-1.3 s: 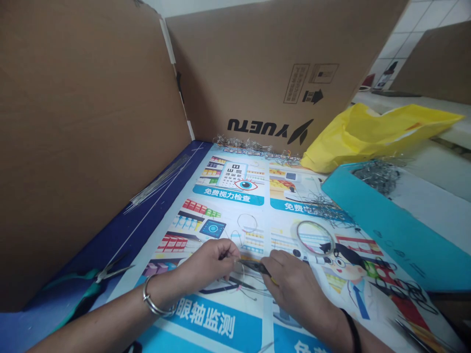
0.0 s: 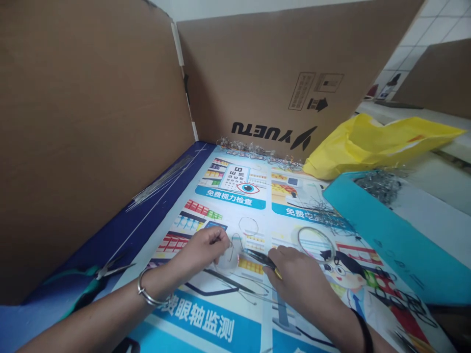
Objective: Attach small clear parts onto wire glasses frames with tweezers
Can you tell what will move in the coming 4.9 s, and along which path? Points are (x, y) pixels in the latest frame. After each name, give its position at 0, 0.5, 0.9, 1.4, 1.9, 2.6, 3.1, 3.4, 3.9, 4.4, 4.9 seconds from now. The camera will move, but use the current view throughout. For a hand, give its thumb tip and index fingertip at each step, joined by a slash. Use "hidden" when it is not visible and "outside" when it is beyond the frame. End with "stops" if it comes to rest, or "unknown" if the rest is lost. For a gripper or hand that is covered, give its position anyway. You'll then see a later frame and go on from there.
black and yellow needle-nose pliers: (266, 261) (258, 255) (258, 254) (262, 251) (259, 252) (262, 254) (261, 255) (260, 254) (266, 249) (263, 255) (262, 255)
wire glasses frame: (233, 249) (229, 247) (229, 250) (235, 247) (234, 251) (234, 253) (237, 256) (237, 258) (235, 250) (236, 251) (237, 258)
left hand: (229, 243)/(225, 249) (226, 237)/(222, 243) (228, 240)/(224, 245) (232, 245)/(228, 251) (228, 249)/(233, 255) (228, 247)/(231, 254) (231, 257)/(234, 264) (232, 260)/(232, 271) (227, 251)/(227, 257) (229, 256)/(228, 261) (232, 264)/(234, 270)
right hand: (271, 266)/(273, 266) (268, 259)/(267, 264) (268, 257)/(267, 264) (267, 254)/(268, 257) (265, 254)/(265, 257) (260, 257)/(262, 260) (261, 256)/(263, 260) (263, 254)/(262, 256) (267, 250)/(268, 252) (266, 256)/(266, 260) (264, 256)/(265, 260)

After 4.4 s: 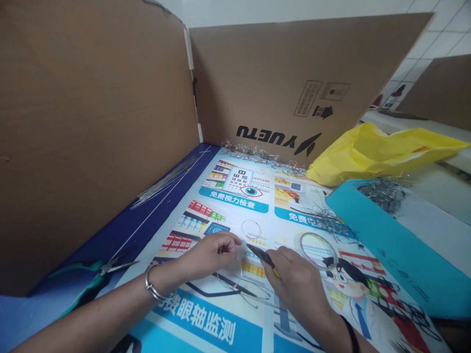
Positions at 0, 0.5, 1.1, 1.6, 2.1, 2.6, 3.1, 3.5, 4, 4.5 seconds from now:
wire glasses frame: (240, 253) (240, 260) (239, 266) (238, 254) (238, 260) stops
left hand: (232, 257)/(232, 263) (236, 265)/(237, 271) (234, 269)/(235, 275) (232, 253)/(231, 257) (230, 262)/(233, 266) (228, 259)/(231, 264) (227, 263)/(232, 265) (228, 265)/(235, 263) (229, 264)/(236, 261) (232, 264)/(237, 261)

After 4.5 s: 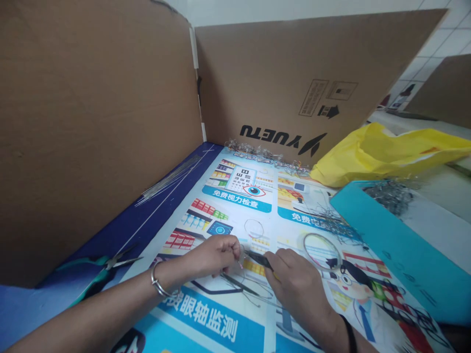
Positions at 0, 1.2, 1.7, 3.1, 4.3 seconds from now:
left hand: (235, 262)/(240, 260) (239, 255)/(239, 263) (237, 255)/(237, 263) (236, 261)/(235, 270) (236, 263)/(236, 271)
right hand: (271, 261)/(267, 261) (270, 260)/(269, 262) (268, 263)/(264, 260) (267, 265)/(261, 261) (268, 268)/(266, 275)

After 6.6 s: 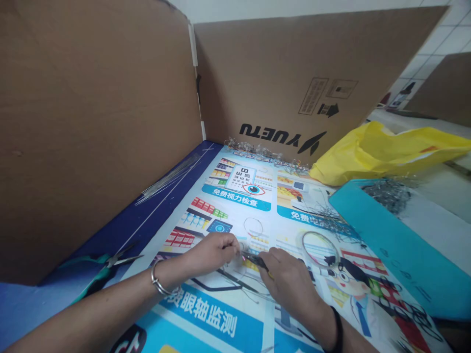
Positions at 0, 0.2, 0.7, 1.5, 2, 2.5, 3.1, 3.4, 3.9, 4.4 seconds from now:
black and yellow needle-nose pliers: (261, 263) (267, 255) (286, 243) (284, 246) (280, 247) (280, 249) (286, 243) (276, 247) (276, 249) (273, 251)
wire glasses frame: (241, 255) (242, 250) (265, 246) (266, 247) (263, 249) (261, 246) (253, 239) (256, 242) (255, 245) (255, 248)
left hand: (236, 250)/(238, 258) (239, 241)/(238, 246) (268, 244)/(262, 244) (269, 244)/(256, 247) (265, 249)/(257, 253) (265, 245)/(254, 249) (251, 230)/(250, 235) (252, 236)/(252, 240) (253, 240)/(250, 244) (253, 243)/(251, 247)
right hand: (265, 264)/(262, 264) (266, 258)/(264, 260) (278, 244)/(273, 248) (274, 247)/(270, 249) (271, 252)/(266, 251) (274, 258)/(268, 255) (284, 249)/(281, 251) (278, 252)/(274, 256) (281, 252)/(276, 255) (277, 255)/(271, 258)

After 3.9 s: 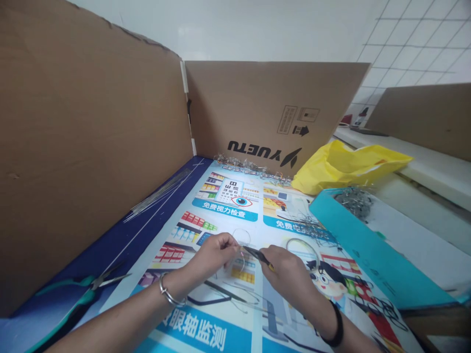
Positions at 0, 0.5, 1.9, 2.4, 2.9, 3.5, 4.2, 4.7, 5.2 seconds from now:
left hand: (239, 249)/(237, 253) (240, 253)/(238, 256) (242, 259)/(244, 262) (245, 257)/(243, 264) (241, 246)/(243, 250) (245, 253)/(243, 257) (243, 253)/(244, 254) (239, 244)/(238, 245) (240, 246)/(239, 245)
right hand: (266, 260)/(262, 263) (262, 262)/(258, 266) (250, 264)/(255, 276) (251, 263)/(254, 276) (256, 260)/(254, 264) (251, 270)/(251, 275) (252, 271)/(251, 276) (257, 266)/(252, 266) (256, 264)/(256, 272)

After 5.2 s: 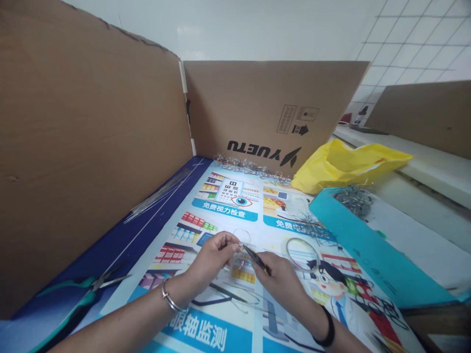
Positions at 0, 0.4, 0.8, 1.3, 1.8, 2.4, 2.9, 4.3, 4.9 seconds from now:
wire glasses frame: (240, 253) (243, 255) (244, 258) (244, 258) (241, 253) (241, 254) (248, 264) stops
left hand: (240, 246)/(239, 246) (242, 250)/(242, 249) (244, 256)/(244, 255) (244, 253)/(241, 261) (241, 245)/(238, 247) (240, 245)/(238, 249) (250, 261)/(245, 265) (252, 263)/(245, 270) (253, 274)/(244, 270)
right hand: (256, 264)/(256, 272) (253, 263)/(260, 277) (252, 264)/(261, 278) (252, 264)/(259, 277) (248, 268)/(250, 275) (249, 270)/(249, 268) (253, 262)/(251, 264) (251, 263)/(254, 268) (251, 265)/(253, 270)

